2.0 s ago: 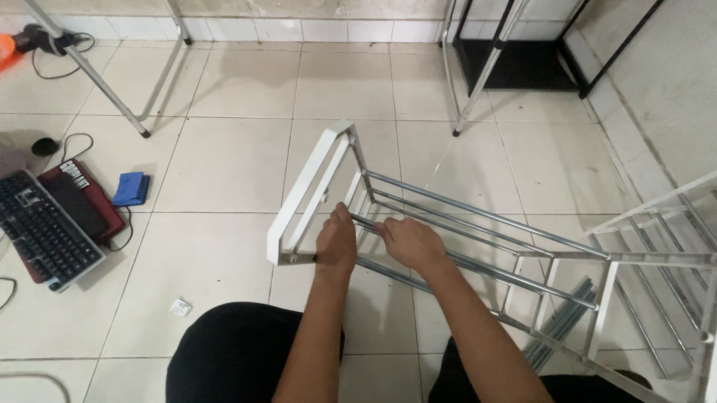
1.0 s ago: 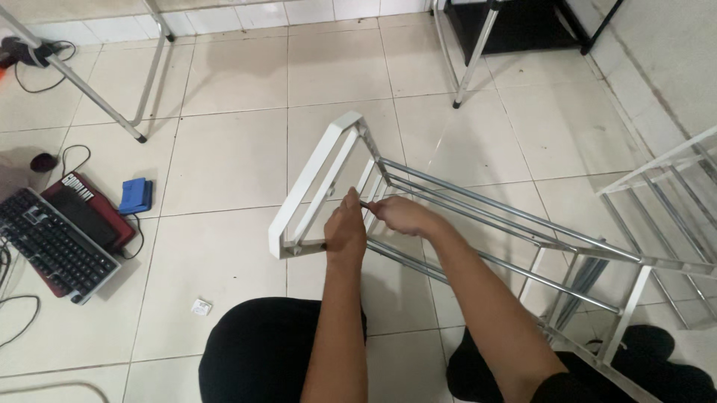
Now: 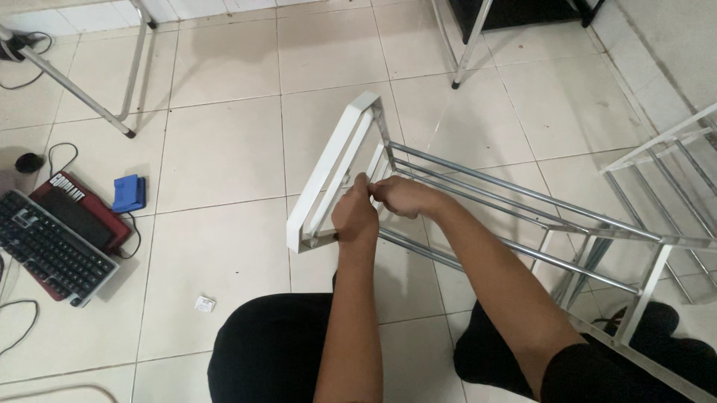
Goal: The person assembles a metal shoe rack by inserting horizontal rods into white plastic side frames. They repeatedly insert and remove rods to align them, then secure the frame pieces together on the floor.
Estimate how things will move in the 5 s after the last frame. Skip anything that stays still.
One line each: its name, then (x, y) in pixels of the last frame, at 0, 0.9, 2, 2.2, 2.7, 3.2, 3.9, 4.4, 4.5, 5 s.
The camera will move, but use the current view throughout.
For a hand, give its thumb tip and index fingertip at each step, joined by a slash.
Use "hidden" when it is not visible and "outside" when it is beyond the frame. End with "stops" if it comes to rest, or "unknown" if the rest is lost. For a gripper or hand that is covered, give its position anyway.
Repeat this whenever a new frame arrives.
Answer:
white shoe rack frame with metal bars: (510, 235) (502, 241) (502, 239) (494, 240) (493, 245) (486, 235) (490, 233) (493, 236) (490, 238) (501, 234)
silver metal rod: (504, 242) (500, 245) (509, 241) (495, 245) (495, 251) (485, 239) (493, 236) (491, 242) (488, 244) (499, 240)
left hand: (365, 196)/(366, 182) (368, 200)/(356, 180) (367, 239)/(326, 240) (351, 221)/(329, 224) (343, 223)/(334, 234) (395, 250)/(379, 220) (351, 199)/(347, 196) (353, 203)/(348, 199) (352, 207)/(347, 203) (350, 201)/(349, 197)
right hand: (375, 186)/(381, 206) (379, 198)/(393, 209) (391, 199)/(400, 194) (382, 212)/(378, 189) (367, 190)/(385, 211) (367, 200)/(374, 195) (369, 184)/(386, 203) (366, 197)/(375, 201) (364, 193)/(375, 202) (361, 193)/(371, 212)

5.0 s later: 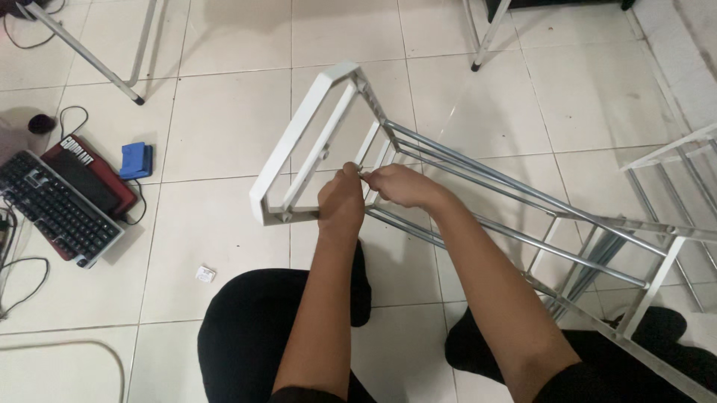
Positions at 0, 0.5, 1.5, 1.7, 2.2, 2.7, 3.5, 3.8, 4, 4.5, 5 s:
white shoe rack frame with metal bars: (504, 224) (487, 210) (482, 198) (486, 204) (479, 208) (467, 216) (464, 218) (458, 217) (450, 216) stops
silver metal rod: (502, 229) (488, 213) (488, 191) (498, 199) (498, 205) (487, 214) (490, 227) (484, 228) (476, 222) (465, 223) (472, 221)
left hand: (353, 182)/(352, 178) (361, 178)/(348, 173) (460, 196)/(441, 184) (530, 235)/(517, 229) (554, 241)/(551, 227) (603, 263)/(626, 240) (633, 265)/(625, 251) (619, 264)/(644, 236) (621, 258)/(645, 240) (638, 256)/(620, 253) (654, 260)/(609, 254)
right hand: (364, 174)/(373, 195) (468, 212)/(481, 214) (548, 232)/(574, 249) (564, 237)/(587, 240) (642, 272)/(706, 264) (620, 262)/(673, 264) (637, 291)/(671, 288) (630, 281)/(659, 277) (631, 277)/(654, 276) (619, 280)/(649, 279) (637, 271)/(651, 282)

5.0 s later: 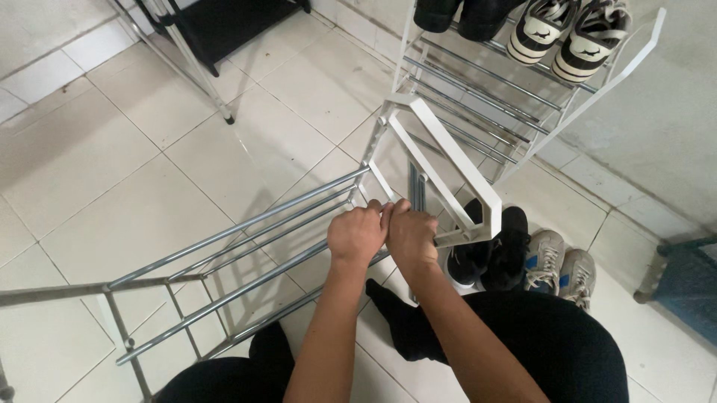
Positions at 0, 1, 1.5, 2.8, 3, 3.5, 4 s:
white shoe rack frame with metal bars: (269, 269) (268, 247) (260, 252) stops
silver metal rod: (258, 281) (228, 268) (260, 264) (518, 311) (498, 293) (574, 287) (542, 240)
left hand: (390, 208)/(370, 222) (341, 242)/(340, 232) (357, 250)/(351, 247) (378, 315)/(362, 319) (381, 307)/(371, 307) (405, 281)/(397, 263) (442, 270)/(409, 240)
right hand: (397, 216)/(409, 218) (396, 200)/(396, 167) (395, 244)/(386, 234) (582, 323)/(597, 312) (536, 296)/(545, 285) (565, 298)/(566, 285) (548, 258)/(548, 251)

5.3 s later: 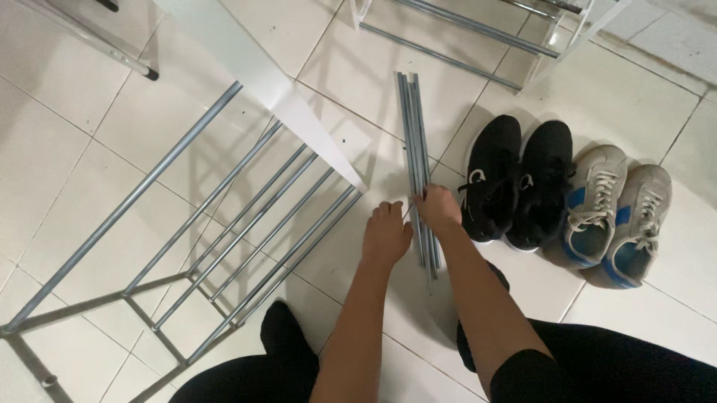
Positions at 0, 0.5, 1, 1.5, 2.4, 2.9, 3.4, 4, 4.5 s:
white shoe rack frame with metal bars: (190, 229) (190, 229) (190, 229) (190, 229) (205, 230) (234, 250) (260, 274) (243, 292) (246, 278)
silver metal rod: (125, 206) (125, 206) (125, 206) (125, 206) (125, 206) (150, 241) (202, 245) (207, 256) (231, 220)
left hand: (409, 227)/(399, 206) (415, 251)/(407, 232) (406, 242)/(397, 213) (379, 257)/(362, 228) (127, 342)/(77, 337) (80, 362)/outside (178, 322)/(137, 298) (164, 312)/(144, 312) (89, 401)/outside
right hand: (414, 195)/(425, 197) (415, 196)/(429, 194) (413, 195)/(426, 188) (379, 211)/(385, 208) (316, 207)/(301, 162) (331, 248)/(340, 193) (338, 243)/(356, 217) (304, 210)/(298, 196) (300, 199)/(306, 192)

